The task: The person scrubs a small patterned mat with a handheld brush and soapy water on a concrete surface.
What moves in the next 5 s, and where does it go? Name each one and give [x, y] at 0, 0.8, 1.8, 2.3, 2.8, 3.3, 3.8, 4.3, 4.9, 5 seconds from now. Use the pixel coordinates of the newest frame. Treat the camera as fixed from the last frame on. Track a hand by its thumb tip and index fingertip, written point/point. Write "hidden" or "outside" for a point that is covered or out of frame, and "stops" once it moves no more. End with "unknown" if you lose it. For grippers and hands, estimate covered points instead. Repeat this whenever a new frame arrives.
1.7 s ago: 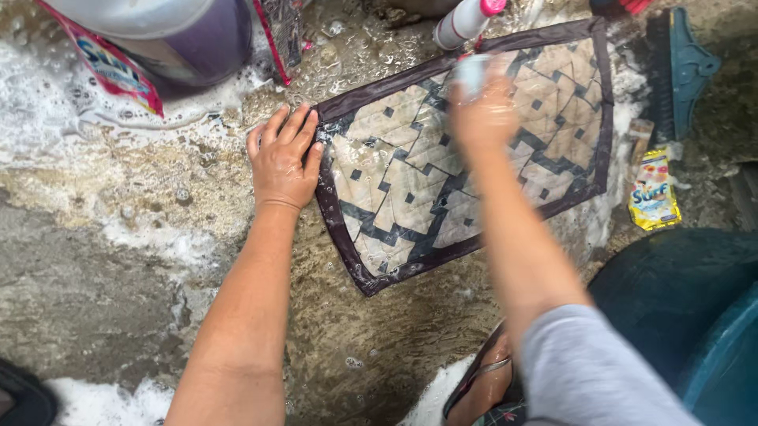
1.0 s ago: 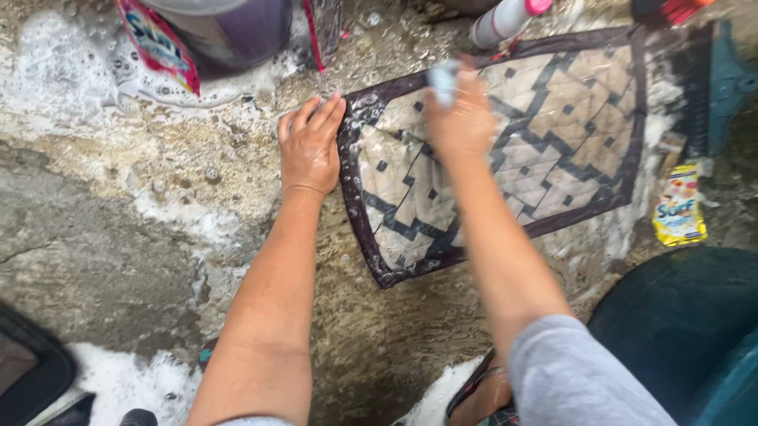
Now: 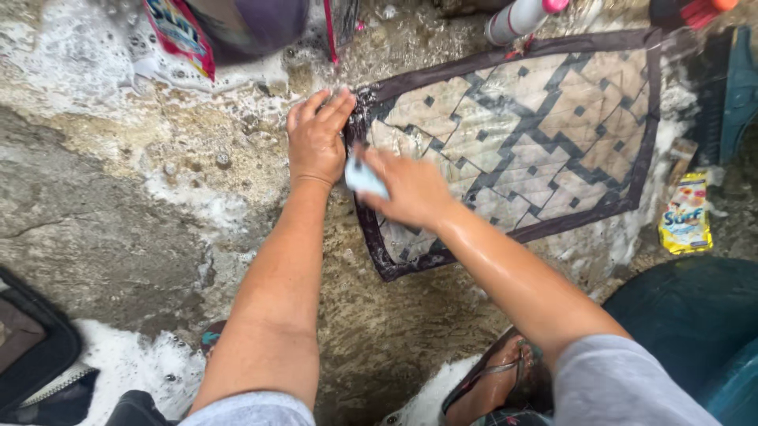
light blue scrub brush: [365, 179] [487, 126] [483, 192] [525, 125] [372, 217] [475, 84] [570, 73] [459, 78] [379, 211] [429, 179]
left hand: [330, 129]/[353, 99] [348, 125]/[350, 99] [361, 130]/[350, 102] [359, 127]/[350, 99] [359, 127]/[351, 98] [351, 123]/[351, 99] [348, 120]/[355, 97] [339, 124]/[348, 96] [324, 123]/[340, 79] [325, 124]/[342, 80]
right hand: [364, 196]/[360, 147] [470, 149]/[496, 110] [471, 196]/[505, 173] [504, 136]/[537, 119] [376, 219]/[391, 187] [464, 87]/[496, 71] [550, 63]/[586, 49] [432, 88]/[455, 62] [373, 219]/[381, 182] [428, 185]/[445, 160]

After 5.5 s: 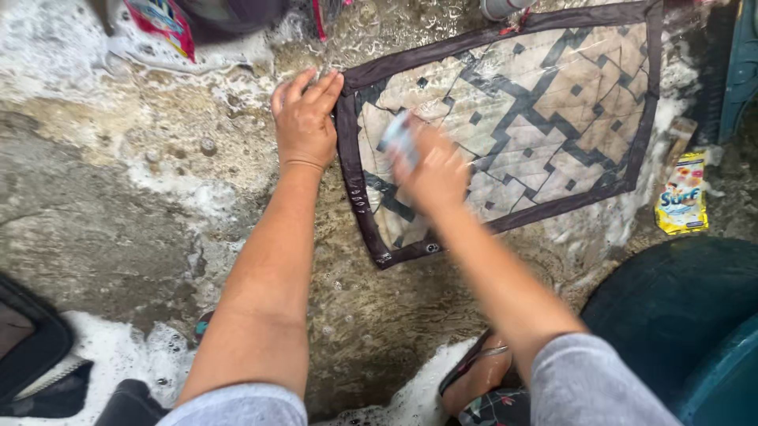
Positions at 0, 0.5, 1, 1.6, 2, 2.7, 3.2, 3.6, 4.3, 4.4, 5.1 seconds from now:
light blue scrub brush: [399, 137] [536, 118] [359, 231] [362, 201] [581, 63] [556, 46] [497, 63] [377, 82] [387, 80] [466, 67] [382, 182]
left hand: [321, 111]/[340, 79] [322, 106]/[340, 79] [322, 104]/[339, 77] [347, 111]/[336, 79] [349, 106]/[338, 76] [348, 105]/[339, 75] [340, 105]/[342, 78] [317, 106]/[331, 75] [326, 102]/[330, 75] [328, 99]/[333, 73] [325, 95]/[333, 75]
right hand: [395, 155]/[414, 119] [512, 125]/[545, 101] [361, 232]/[380, 200] [354, 215]/[372, 184] [563, 64]/[598, 46] [528, 44]/[572, 29] [471, 62]/[499, 39] [363, 89]/[386, 56] [382, 91]/[398, 60] [448, 75]/[474, 46] [379, 191]/[387, 156]

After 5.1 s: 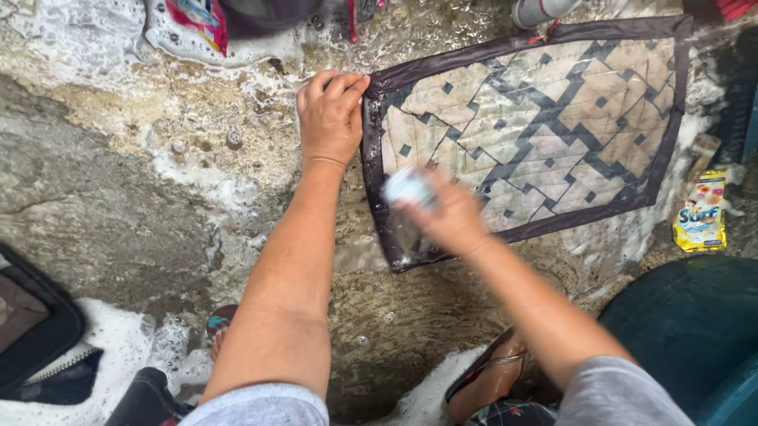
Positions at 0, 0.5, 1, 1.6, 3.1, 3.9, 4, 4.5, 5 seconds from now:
light blue scrub brush: [409, 189] [409, 170] [552, 147] [542, 125] [600, 139] [460, 115] [558, 77] [430, 115] [453, 76]
patterned mat with dark border: [526, 142] [526, 142] [526, 142] [526, 142] [458, 180] [436, 152] stops
left hand: [358, 99]/[368, 80] [377, 109]/[366, 80] [385, 114]/[368, 79] [392, 108]/[376, 70] [324, 134]/[318, 116] [397, 147]/[381, 93] stops
right hand: [405, 198]/[415, 163] [404, 179]/[426, 152] [529, 152]/[566, 133] [521, 141]/[559, 116] [595, 133]/[641, 108] [461, 122]/[474, 83] [544, 91]/[569, 61] [427, 135]/[428, 94] [452, 94]/[470, 53]

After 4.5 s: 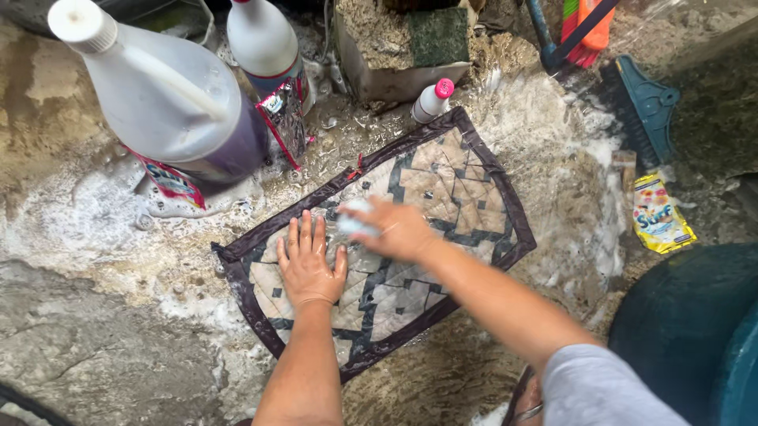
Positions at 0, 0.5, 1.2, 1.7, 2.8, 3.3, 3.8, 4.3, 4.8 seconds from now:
light blue scrub brush: [355, 218] [365, 185] [366, 180] [399, 185] [403, 150] [409, 157] [434, 159] [365, 218] [383, 236]
left hand: [342, 247]/[319, 215] [342, 247]/[319, 216] [341, 247]/[319, 216] [335, 246]/[320, 215] [334, 247]/[294, 220] [333, 248]/[294, 220] [322, 248]/[297, 217] stops
right hand: [357, 233]/[349, 204] [369, 197]/[371, 167] [368, 191]/[366, 166] [396, 193]/[416, 168] [396, 163]/[417, 142] [387, 167]/[407, 140] [419, 171]/[438, 143] [367, 223]/[377, 191] [383, 238]/[397, 207]

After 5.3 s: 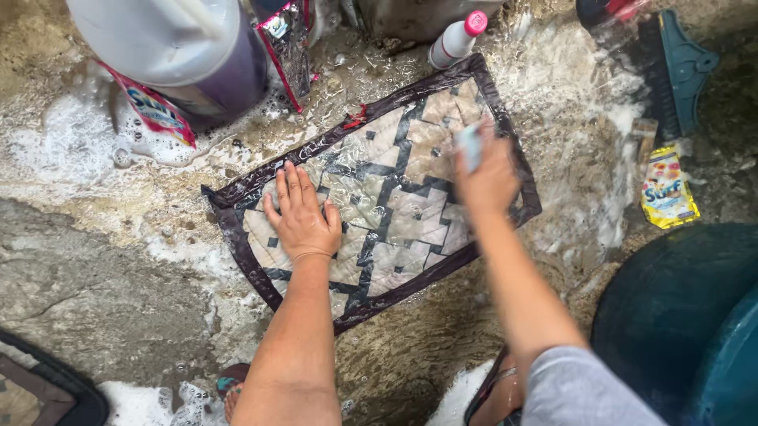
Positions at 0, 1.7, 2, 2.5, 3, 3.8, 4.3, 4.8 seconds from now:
light blue scrub brush: [470, 146] [462, 104] [281, 159] [438, 142] [414, 146] [349, 236] [400, 230] [472, 205]
left hand: [326, 202]/[296, 167] [315, 203]/[298, 169] [222, 209]/[216, 188] [270, 223]/[250, 198] [276, 218]/[256, 190] [313, 252]/[261, 189] [313, 273]/[264, 191] [318, 263]/[268, 187]
right hand: [452, 152]/[483, 127] [429, 121]/[445, 93] [280, 174]/[288, 136] [413, 146]/[439, 126] [403, 163]/[423, 132] [351, 248]/[364, 215] [391, 242]/[415, 211] [450, 218]/[492, 196]

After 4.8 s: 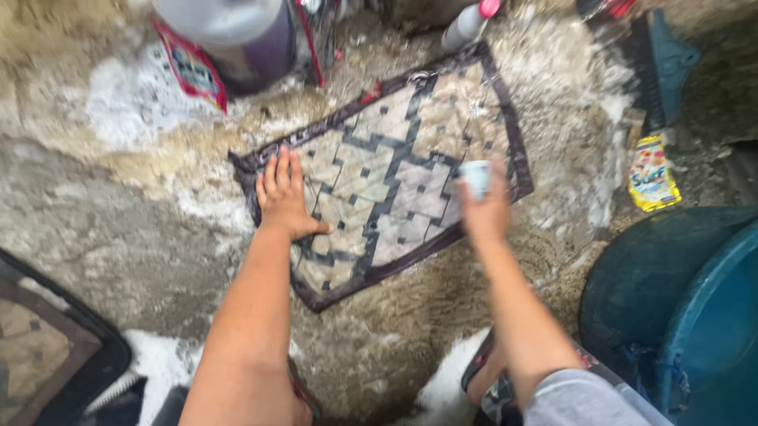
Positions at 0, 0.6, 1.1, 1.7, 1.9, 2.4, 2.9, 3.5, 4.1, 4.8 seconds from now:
light blue scrub brush: [475, 179] [525, 176] [542, 129] [489, 79] [480, 123] [478, 113] [467, 111] [470, 78] [460, 109] [462, 105]
patterned mat with dark border: [388, 178] [393, 182] [435, 203] [434, 232] [428, 226] [429, 213] [429, 219] [436, 209] [426, 211] [426, 208]
small white bottle with pink cap: [468, 26] [468, 26] [468, 26] [468, 26] [468, 26] [399, 36] [422, 22] [416, 26] [402, 29] [395, 27]
left hand: [331, 228]/[289, 155] [334, 169]/[319, 154] [364, 250]/[364, 251] [383, 242]/[365, 239] [390, 67]/[360, 68] [408, 46]/[369, 30] [419, 51]/[415, 9] [419, 57]/[403, 13] [414, 52]/[396, 13] [371, 123]/[357, 106]
right hand: [454, 189]/[493, 171] [505, 181]/[539, 171] [532, 153]/[565, 125] [486, 106]/[511, 65] [466, 135]/[509, 102] [462, 134]/[490, 108] [456, 131]/[481, 102] [462, 102]/[489, 67] [449, 121]/[483, 85] [452, 119]/[487, 91]

